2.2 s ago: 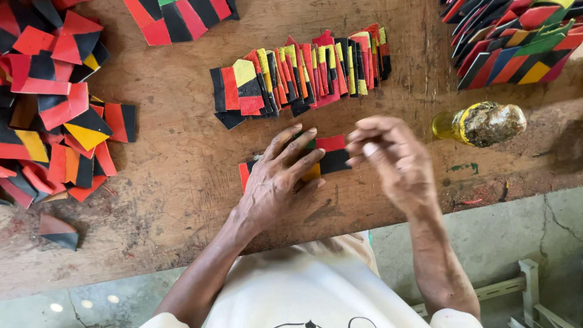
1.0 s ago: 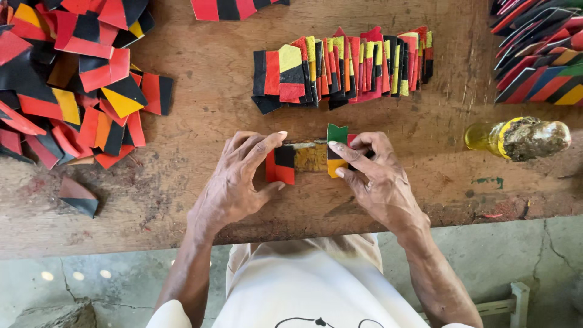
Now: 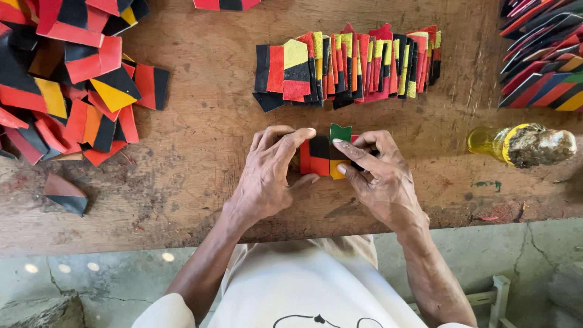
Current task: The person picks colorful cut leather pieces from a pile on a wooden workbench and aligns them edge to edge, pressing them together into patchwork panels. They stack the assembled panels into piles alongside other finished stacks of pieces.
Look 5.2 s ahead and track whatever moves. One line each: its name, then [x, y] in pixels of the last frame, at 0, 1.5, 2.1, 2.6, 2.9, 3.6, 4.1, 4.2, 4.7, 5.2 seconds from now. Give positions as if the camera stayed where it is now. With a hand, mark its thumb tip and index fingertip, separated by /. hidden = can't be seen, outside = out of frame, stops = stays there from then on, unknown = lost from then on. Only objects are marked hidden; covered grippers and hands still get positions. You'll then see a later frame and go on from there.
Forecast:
small red and black leather piece: [315, 156] [317, 156] [318, 154] [321, 146] [320, 147] [316, 151] [310, 148] [306, 144] [323, 128] [314, 134]
green, brown, yellow, red and black leather piece: [348, 153] [349, 153] [352, 150] [359, 153] [359, 150] [353, 154] [353, 156] [354, 148] [376, 128] [364, 130]
left hand: [316, 179]/[311, 130] [290, 160]/[288, 129] [319, 157]/[315, 136] [336, 148]/[326, 120] [334, 141]/[324, 116] [331, 139]/[326, 125] [325, 141]/[324, 127] [318, 132]/[311, 121] [328, 142]/[326, 105] [326, 138]/[331, 116]
right hand: [342, 169]/[336, 142] [342, 169]/[337, 142] [337, 164]/[357, 126] [352, 145]/[354, 128] [349, 140]/[353, 123] [344, 140]/[347, 129] [346, 144]/[349, 116] [374, 157]/[364, 111] [357, 144]/[356, 136] [354, 143]/[351, 136]

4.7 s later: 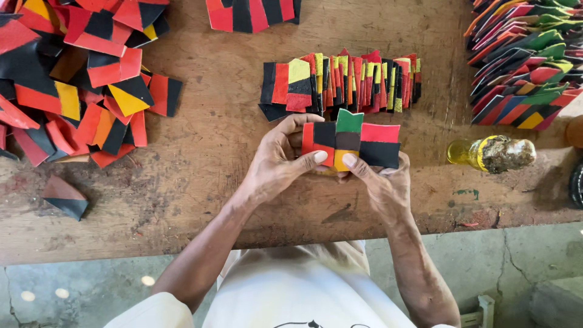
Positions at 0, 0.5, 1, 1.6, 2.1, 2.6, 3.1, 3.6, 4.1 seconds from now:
left hand: [323, 154]/[320, 122] [321, 151]/[325, 132] [318, 147]/[319, 126] [319, 146]/[319, 130] [322, 150]/[321, 132] [321, 159]/[323, 128] [322, 156]/[321, 127] [327, 151]/[322, 123] [324, 160]/[324, 143]
right hand: [349, 157]/[348, 150] [346, 157]/[343, 151] [341, 152]/[338, 145] [337, 150]/[337, 145] [337, 150]/[337, 145] [343, 156]/[345, 148] [339, 154]/[341, 148] [339, 146]/[339, 138] [335, 154]/[335, 147]

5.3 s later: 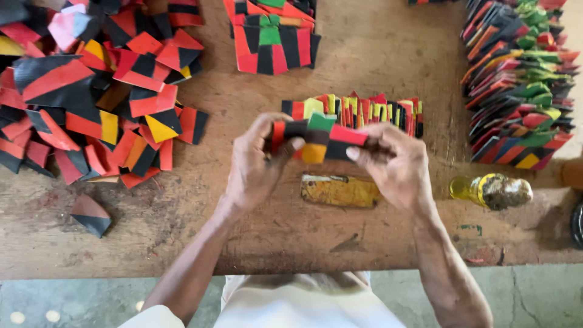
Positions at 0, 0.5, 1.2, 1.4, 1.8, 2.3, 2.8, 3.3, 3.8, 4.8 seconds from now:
small red and black leather piece: [289, 136] [244, 54] stops
green, brown, yellow, red and black leather piece: [332, 141] [281, 52] stops
angled red leather piece with black patch: hidden hidden hidden hidden hidden hidden [283, 138] [329, 197] [311, 192] [292, 177]
green-tipped red and black striped leather piece: [303, 109] [303, 109] [303, 109] [303, 109] [303, 109] [307, 110] [303, 159] [353, 195] [391, 192] [358, 194]
left hand: [303, 138]/[290, 118] [282, 103]/[277, 80] [274, 118]/[269, 97] [283, 120]/[280, 96] [308, 161]/[306, 101] [285, 122]/[300, 97] [288, 144]/[283, 116] [332, 192]/[326, 179] [304, 187]/[311, 176] [338, 218]/[349, 192]
right hand: [350, 153]/[356, 137] [332, 67]/[335, 42] [415, 155]/[432, 131] [412, 155]/[431, 133] [373, 159]/[382, 138] [328, 147]/[335, 115] [335, 149]/[336, 128] [342, 216]/[342, 171] [384, 196]/[384, 178] [385, 209]/[390, 180]

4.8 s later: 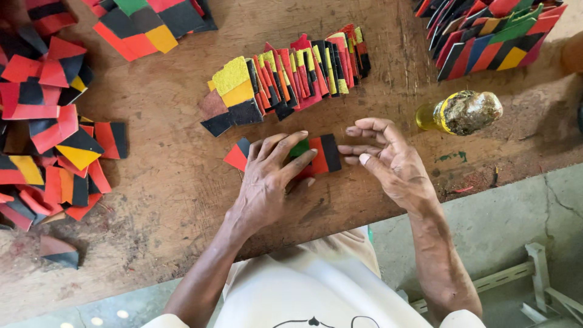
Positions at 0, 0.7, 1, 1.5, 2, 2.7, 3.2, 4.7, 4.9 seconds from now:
angled red leather piece with black patch: [239, 155] [239, 155] [239, 155] [255, 165] [253, 161] [272, 164] [283, 163] stops
left hand: [310, 181]/[314, 152] [311, 184]/[313, 156] [312, 184]/[317, 154] [271, 195]/[260, 157] [269, 191]/[266, 160] [284, 196]/[275, 149] [293, 193]/[278, 138] stops
right hand: [361, 157]/[358, 124] [375, 146]/[372, 123] [331, 157]/[324, 137] [311, 177]/[301, 157] [313, 177]/[303, 158] [310, 175]/[303, 151] stops

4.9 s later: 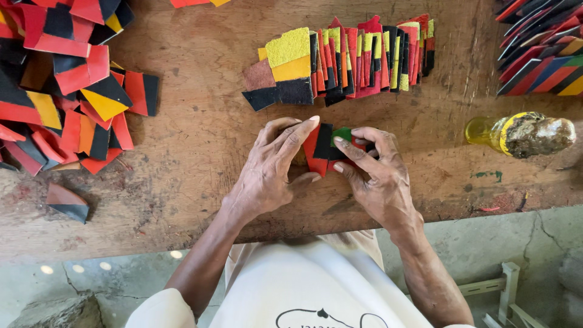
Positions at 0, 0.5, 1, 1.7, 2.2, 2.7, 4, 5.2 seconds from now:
angled red leather piece with black patch: [318, 149] [318, 148] [317, 147] [317, 148] [318, 149] [317, 146] [326, 149] [329, 160]
green-tipped red and black striped leather piece: [347, 148] [347, 148] [347, 147] [347, 148] [347, 148] [351, 145] [364, 148] [366, 155]
left hand: [315, 181]/[314, 118] [315, 180]/[313, 117] [315, 180]/[314, 118] [316, 179]/[327, 139] [323, 177]/[329, 140] [321, 153]/[318, 118] [338, 140]/[332, 115] [339, 145]/[342, 139]
right hand: [336, 168]/[335, 141] [335, 169]/[335, 141] [335, 168]/[335, 141] [336, 167]/[336, 140] [336, 167]/[333, 140] [340, 149]/[352, 120] [352, 137]/[354, 128] [353, 142]/[354, 137]

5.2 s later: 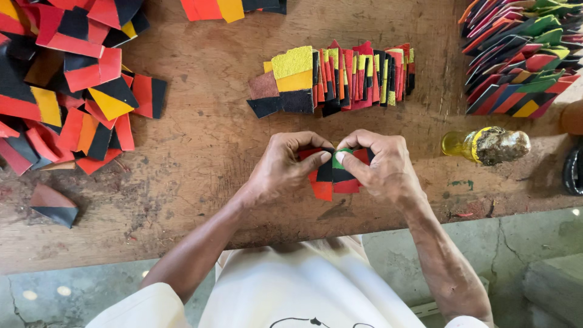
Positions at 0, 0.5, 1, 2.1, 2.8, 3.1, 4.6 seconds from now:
angled red leather piece with black patch: [319, 171] [316, 160] [317, 159] [378, 156] [352, 158] [359, 148] [358, 143]
green-tipped red and black striped leather piece: [353, 168] [359, 153] [362, 151] [427, 178] [395, 172] [399, 157] [405, 151]
left hand: [328, 158]/[331, 152] [325, 146]/[324, 136] [326, 160]/[335, 141] [394, 163]/[393, 148] [365, 166]/[373, 162] [365, 162]/[369, 141] [366, 156]/[369, 133]
right hand: [341, 156]/[342, 151] [351, 171]/[347, 149] [347, 156]/[345, 149] [407, 167]/[414, 160] [379, 165]/[384, 157] [385, 166]/[386, 158] [384, 159]/[385, 155]

